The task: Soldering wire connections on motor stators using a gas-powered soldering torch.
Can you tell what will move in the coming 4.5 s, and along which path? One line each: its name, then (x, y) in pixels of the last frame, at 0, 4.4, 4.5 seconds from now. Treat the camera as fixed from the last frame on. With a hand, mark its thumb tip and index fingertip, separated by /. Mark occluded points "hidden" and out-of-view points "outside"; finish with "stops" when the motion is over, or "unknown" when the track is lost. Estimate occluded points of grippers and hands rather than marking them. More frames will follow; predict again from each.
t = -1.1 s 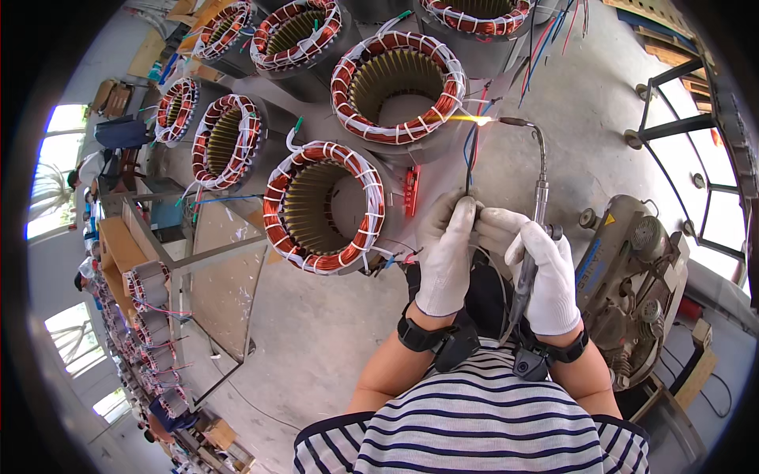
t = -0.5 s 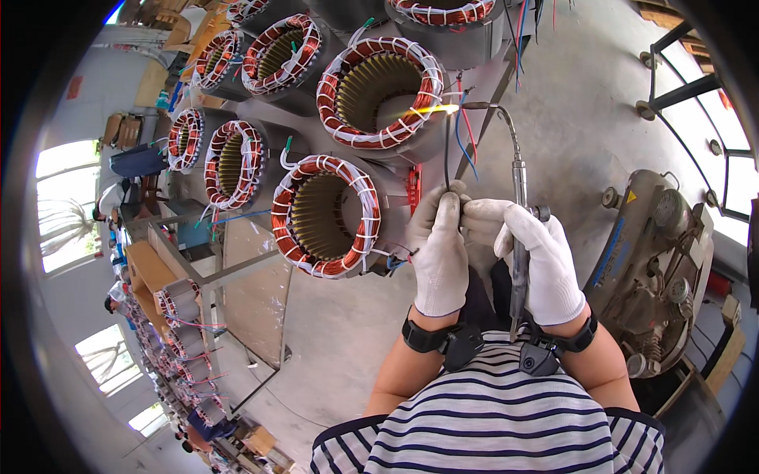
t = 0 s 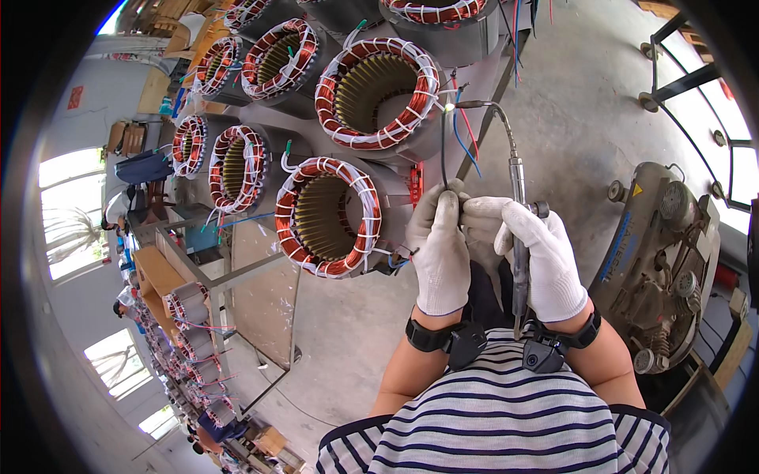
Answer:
metal gas soldering torch: (518, 199) (630, 119) (646, 111)
translucent gas hose: hidden (545, 222) (571, 263)
bunch of colored stator lead wires: (452, 146) (455, 132) (459, 132)
left hand: (444, 200)/(452, 186) (458, 136)/(456, 127) (462, 137)/(458, 129)
right hand: (506, 207)/(477, 209) (626, 69)/(626, 106) (642, 68)/(642, 103)

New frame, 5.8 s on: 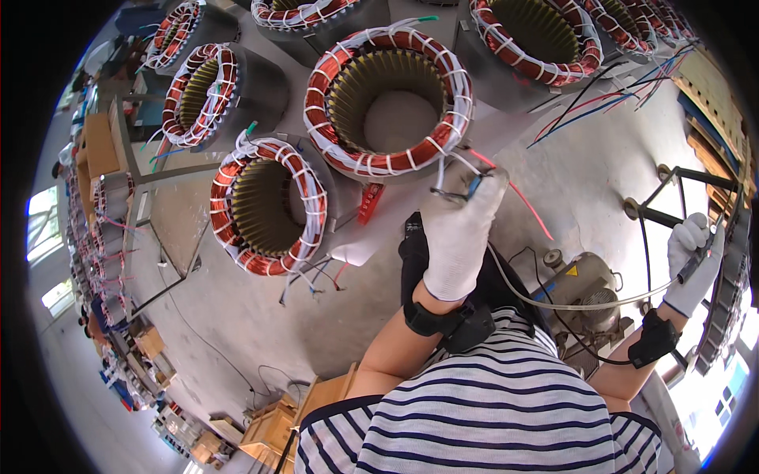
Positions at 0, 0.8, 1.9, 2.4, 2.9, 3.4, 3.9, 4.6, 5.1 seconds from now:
metal gas soldering torch: (701, 252) (713, 230) (727, 213) (623, 286) (580, 395) (178, 328) (103, 226) (82, 127) hidden
translucent gas hose: (575, 307) (579, 286) (589, 257) (556, 325) (390, 376) (270, 400) (177, 328) (82, 174) hidden
left hand: (502, 182)/(498, 175) (465, 177)/(469, 175) (476, 198)/(460, 181) (575, 323)/(583, 277) (353, 354)/(342, 337) (281, 401)/(279, 399) (253, 359)/(257, 354) (145, 227)/(150, 222) (73, 108)/(77, 103)
right hand: (718, 223)/(705, 226) (720, 210)/(715, 218) (734, 184)/(730, 205) (681, 238)/(628, 234) (690, 377)/(579, 417) (90, 300)/(126, 324) (71, 202)/(84, 222) unknown

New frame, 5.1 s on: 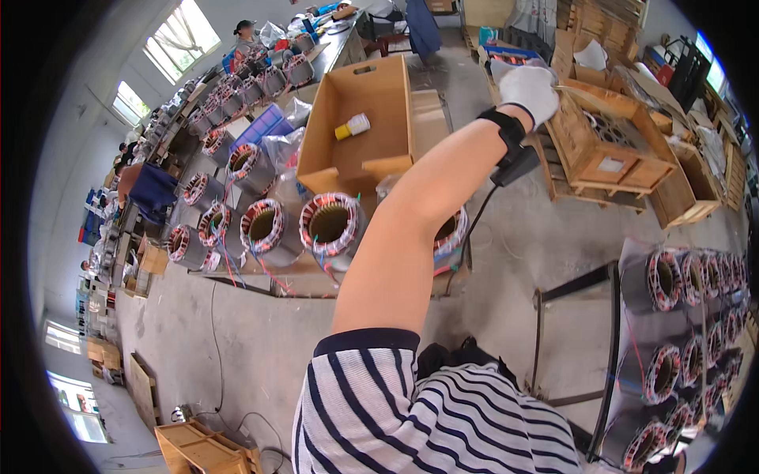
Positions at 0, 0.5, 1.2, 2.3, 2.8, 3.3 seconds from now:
metal gas soldering torch: hidden hidden (698, 339) outside (653, 470) (656, 449)
translucent gas hose: hidden hidden (346, 81) (513, 187) (578, 432) (438, 45)
left hand: (548, 91)/(543, 90) (527, 46)/(525, 46) (223, 40)/(220, 42) (459, 187)/(463, 193) (405, 255)/(406, 257) (387, 3)/outside

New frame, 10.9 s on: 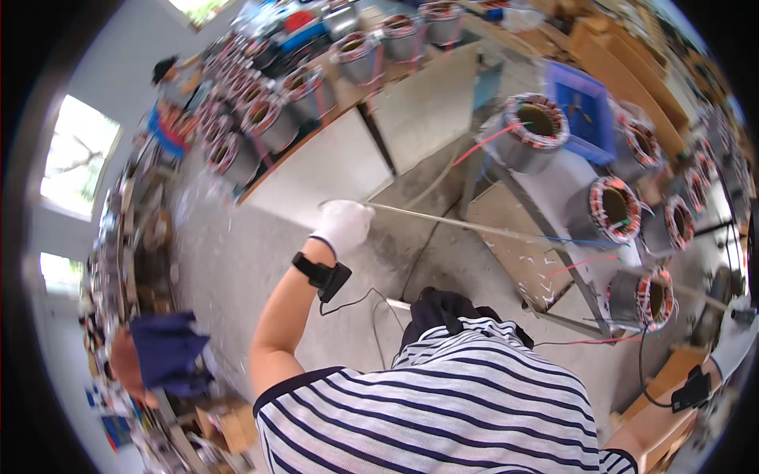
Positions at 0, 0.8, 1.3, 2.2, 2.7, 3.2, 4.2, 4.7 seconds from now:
metal gas soldering torch: (744, 316) (667, 216) (610, 279) (673, 449) (683, 440) (671, 447) (620, 378) (395, 232)
translucent gas hose: (498, 231) (329, 422) (326, 305) (566, 416) (624, 439) (596, 416) (480, 337) (332, 238)
left hand: (358, 218)/(360, 214) (221, 426)/(223, 426) (224, 379)/(224, 375) (520, 388)/(532, 372) (647, 380)/(651, 367) (510, 329)/(505, 315) (235, 312)/(237, 305) (199, 279)/(200, 271)

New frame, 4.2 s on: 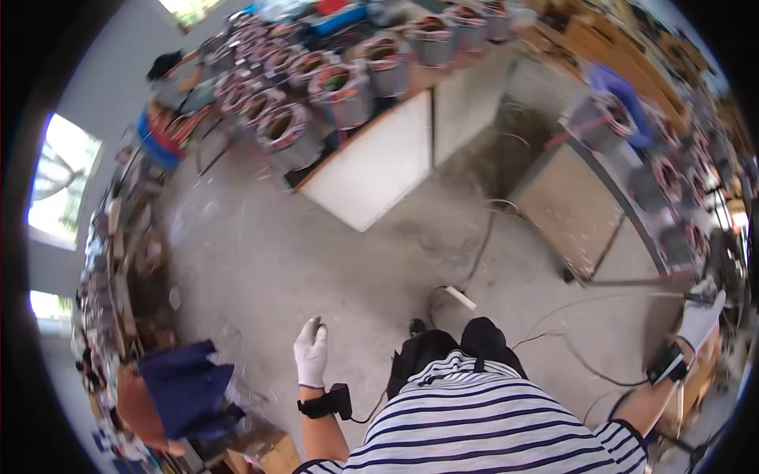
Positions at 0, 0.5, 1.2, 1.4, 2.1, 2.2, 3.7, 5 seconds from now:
metal gas soldering torch: (702, 297) (623, 192) (640, 327) (641, 389) (634, 402) (626, 415) (642, 357) (647, 250)
translucent gas hose: (593, 299) (489, 212) (560, 269) (576, 304) (562, 298) (556, 306) (597, 282) (553, 256)
left hand: (324, 326)/(321, 316) (256, 289)/(253, 279) (390, 163)/(400, 152) (467, 120)/(475, 115) (605, 98)/(613, 95) (606, 101)/(609, 101) (596, 96)/(602, 94) (337, 222)/(338, 205)
right hand: (720, 298)/(713, 288) (646, 181)/(624, 171) (671, 337)/(668, 313) (661, 400)/(664, 378) (652, 419)/(653, 404) (644, 429)/(645, 417) (661, 375)/(661, 366) (673, 243)/(663, 222)

